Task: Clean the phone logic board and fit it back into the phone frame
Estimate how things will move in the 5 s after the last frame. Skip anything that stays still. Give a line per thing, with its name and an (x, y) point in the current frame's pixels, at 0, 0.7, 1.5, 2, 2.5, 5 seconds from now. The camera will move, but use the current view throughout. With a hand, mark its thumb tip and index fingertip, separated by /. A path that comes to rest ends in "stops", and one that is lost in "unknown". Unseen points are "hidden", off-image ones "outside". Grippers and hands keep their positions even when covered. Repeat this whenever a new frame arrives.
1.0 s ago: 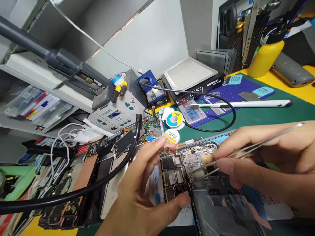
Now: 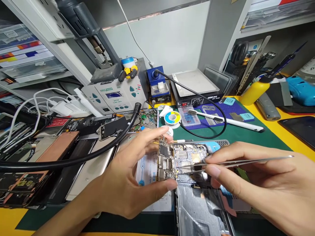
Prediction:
metal tweezers: (234, 164) (234, 166) (228, 162) (228, 159) (227, 156) hidden
left hand: (173, 186)/(173, 130) (171, 183)/(170, 131) (170, 173)/(160, 132) (178, 175)/(162, 131) (178, 174)/(161, 130) (184, 184)/(164, 134)
right hand: (197, 167)/(199, 162) (202, 168)/(203, 177) (206, 165)/(201, 176) unknown

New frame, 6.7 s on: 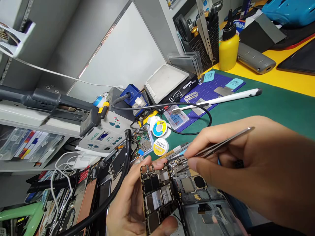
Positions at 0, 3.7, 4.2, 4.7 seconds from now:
left hand: (167, 208)/(140, 161) (177, 222)/(150, 162) (175, 219)/(150, 163) (166, 210)/(143, 163)

